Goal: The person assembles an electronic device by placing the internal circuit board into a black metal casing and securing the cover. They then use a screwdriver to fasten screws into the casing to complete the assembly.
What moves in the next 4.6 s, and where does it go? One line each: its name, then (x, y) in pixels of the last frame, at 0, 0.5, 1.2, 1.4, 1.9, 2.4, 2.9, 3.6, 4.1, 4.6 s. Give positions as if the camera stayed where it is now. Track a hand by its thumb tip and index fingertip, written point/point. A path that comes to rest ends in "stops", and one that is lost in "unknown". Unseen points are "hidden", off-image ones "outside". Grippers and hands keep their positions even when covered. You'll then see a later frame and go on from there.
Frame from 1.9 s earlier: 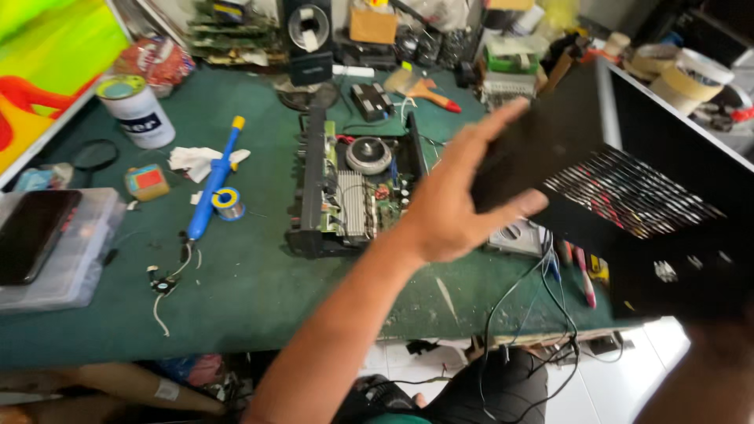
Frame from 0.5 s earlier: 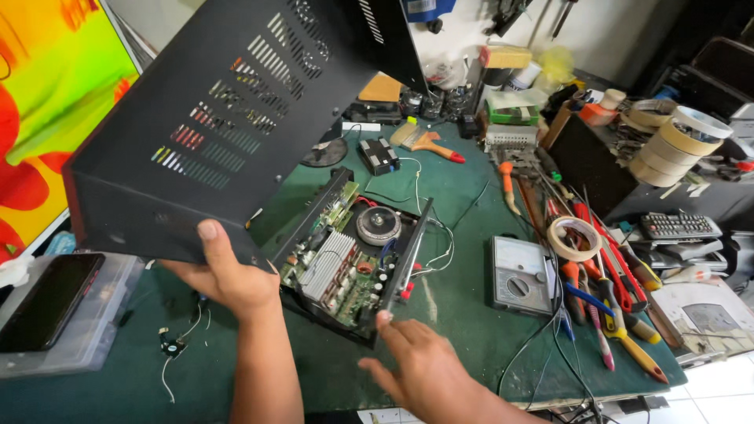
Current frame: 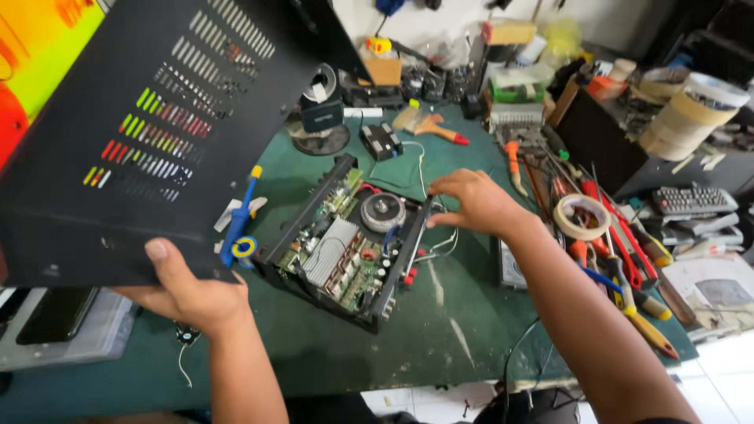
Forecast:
black vented metal cover: (177, 118) (192, 125) (243, 121) (248, 111) (267, 127) (280, 150) (271, 134) (291, 144) (258, 138) (255, 150)
small black and silver box: (381, 140) (381, 140) (381, 140) (381, 140) (381, 140) (392, 150) (461, 190) (468, 199) stops
white wire: (422, 171) (422, 171) (422, 171) (422, 171) (422, 171) (422, 171) (422, 171) (493, 299) (441, 268) (441, 268)
thin black wire: hidden hidden hidden hidden hidden hidden hidden (412, 134) (398, 154) (431, 166)
left hand: (153, 250)/(85, 249) (163, 257)/(95, 254) (217, 236)/(174, 221) (210, 239)/(173, 225) (274, 216)/(240, 221) (253, 251)/(248, 255) (237, 238)/(208, 221) (237, 250)/(225, 230) (232, 250)/(199, 232) (230, 236)/(188, 228)
right hand: (432, 235)/(430, 199) (434, 246)/(442, 211) (437, 268)/(447, 245) (455, 225)/(453, 218) (391, 141)/(402, 142) (385, 173)/(403, 150) (463, 222)/(472, 186) (499, 311)/(491, 317) (423, 196)/(425, 190) (471, 185)/(472, 185)

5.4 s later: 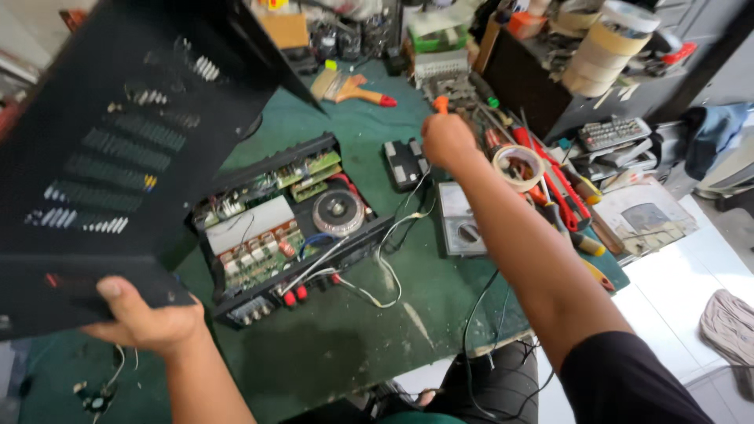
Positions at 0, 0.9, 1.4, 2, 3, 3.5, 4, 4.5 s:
black vented metal cover: (124, 147) (155, 129) (175, 118) (245, 109) (248, 130) (252, 139) (259, 147) (253, 143)
thin black wire: (383, 121) (307, 127) stops
left hand: (111, 292)/(51, 282) (111, 266)/(43, 265) (114, 253)/(29, 241) (175, 237)/(94, 201) (173, 254)/(145, 200) (184, 262)/(179, 247) (183, 264)/(169, 242) (171, 262)/(157, 229)
right hand: (435, 143)/(427, 140) (367, 202)/(372, 185) (349, 301)/(352, 289) (394, 146)/(392, 139) (368, 165)/(371, 163) (376, 175)/(385, 176) stops

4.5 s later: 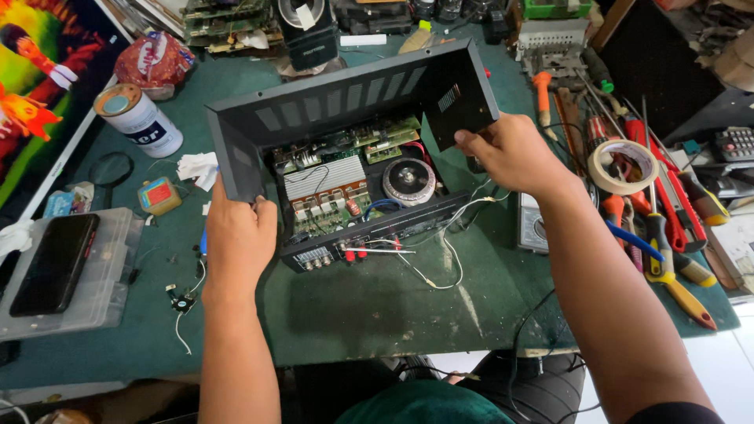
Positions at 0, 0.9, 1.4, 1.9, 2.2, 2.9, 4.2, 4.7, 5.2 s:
black vented metal cover: (344, 104) (352, 121) (355, 131) (359, 135) (361, 142) (363, 165) (360, 179) (347, 175) (350, 172)
amplifier chassis with circuit boards: (359, 194) (359, 194) (359, 194) (359, 194) (359, 194) (359, 194) (359, 194) (359, 194) (354, 239)
left hand: (256, 207)/(248, 174) (272, 218)/(268, 207) (281, 235)/(249, 175) (280, 237)/(252, 177) (284, 245)/(250, 177) (297, 273)/(269, 201) (290, 264)/(278, 217) (327, 213)/(303, 163) (300, 174)/(262, 141)
right hand: (466, 151)/(472, 158) (481, 130)/(483, 83) (479, 142)/(481, 86) (478, 155)/(479, 107) (478, 169)/(476, 116) (471, 206)/(462, 145) (465, 210)/(455, 167) (407, 234)/(396, 169) (390, 230)/(379, 193)

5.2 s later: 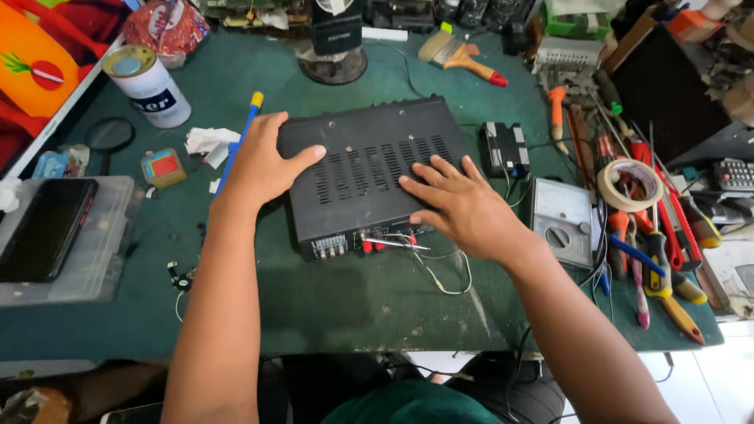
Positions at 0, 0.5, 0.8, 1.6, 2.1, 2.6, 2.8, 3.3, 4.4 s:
black vented metal cover: (375, 168) (385, 165) (405, 167) (420, 171) (426, 180) (415, 177) (413, 175) (413, 184) (432, 183)
amplifier chassis with circuit boards: (371, 236) (406, 223) (408, 196) (463, 173) (411, 196) (371, 198) (366, 199) (363, 206) (388, 195)
left hand: (321, 165)/(284, 127) (294, 165)/(277, 153) (292, 222)/(296, 205) (338, 266)/(313, 241) (373, 290)/(339, 258) (378, 285)/(358, 253) (375, 287)/(359, 255) (373, 297)/(341, 281) (376, 299)/(347, 290)
right hand: (412, 230)/(403, 192) (435, 213)/(422, 184) (463, 185)/(447, 159) (466, 276)/(471, 243) (446, 247)/(434, 195) (366, 240)/(361, 201) (391, 239)/(387, 199) (501, 263)/(514, 240) (523, 275)/(532, 269)

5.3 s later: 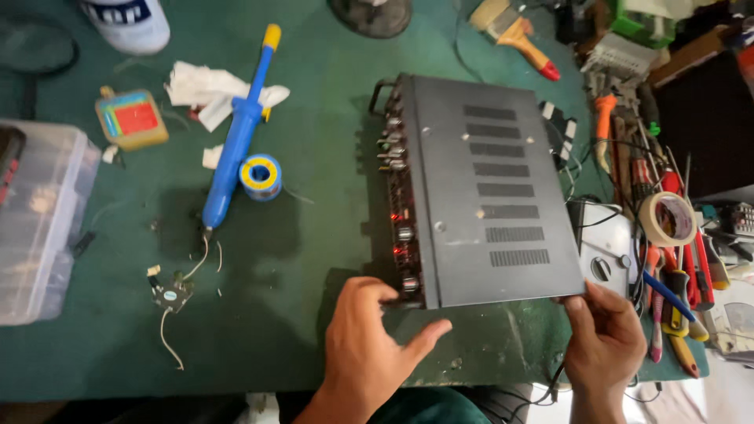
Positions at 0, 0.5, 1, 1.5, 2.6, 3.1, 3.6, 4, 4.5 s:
black vented metal cover: (501, 188) (492, 186) (474, 181) (489, 180) hidden (408, 148) (422, 148) (408, 148) (415, 154)
amplifier chassis with circuit boards: (471, 198) (466, 201) (452, 196) (461, 196) hidden (413, 173) (422, 169) (408, 165) (414, 169)
long black cable: (554, 377) (554, 377) (554, 377) (554, 377) (606, 374) (559, 360) (580, 346) (516, 346) (529, 355)
left hand: (440, 328)/(392, 301) (439, 114)/(417, 71) (421, 109)/(394, 61) (458, 149)/(424, 80) unknown
right hand: (578, 303)/(591, 293) (572, 299)/(583, 280) (571, 301)/(585, 287) (566, 301)/(582, 281) outside outside (617, 236)/(595, 222) (533, 182)/(526, 157) (552, 133)/(528, 119)

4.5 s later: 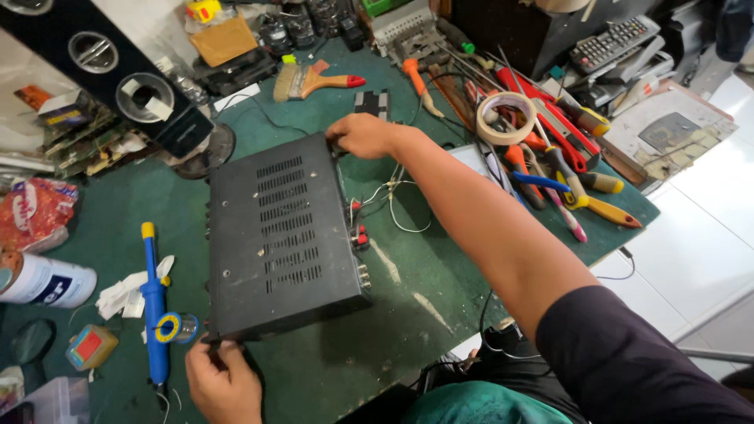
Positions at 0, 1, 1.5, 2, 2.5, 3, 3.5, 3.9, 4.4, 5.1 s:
black vented metal cover: (286, 226) (303, 246) (303, 246) (293, 245) (299, 244) (305, 237) (331, 236) (325, 236) (322, 242) (316, 246)
amplifier chassis with circuit boards: (291, 238) (358, 258) (358, 258) (354, 257) (354, 260) (307, 254) (327, 256) (320, 251) (325, 250) (317, 255)
long black cable: (484, 309) (496, 292) (498, 291) (500, 286) (501, 289) (482, 326) stops
left hand: (226, 351)/(216, 345) (347, 362)/(320, 347) (376, 206)/(368, 165) (368, 193)/(369, 163) (367, 235)/(347, 182) (201, 342)/(197, 322) (326, 377)/(298, 368) (345, 357)/(292, 323) (311, 386)/(300, 377) (312, 355)/(265, 332)
right hand: (341, 149)/(325, 150) (383, 187)/(384, 182) (386, 185)/(383, 185) (387, 189)/(387, 191) (381, 195)/(390, 193) (359, 213)/(380, 168) (336, 182)/(344, 165) (338, 180)/(349, 144) (441, 278)/(441, 241) (440, 280)/(438, 243)

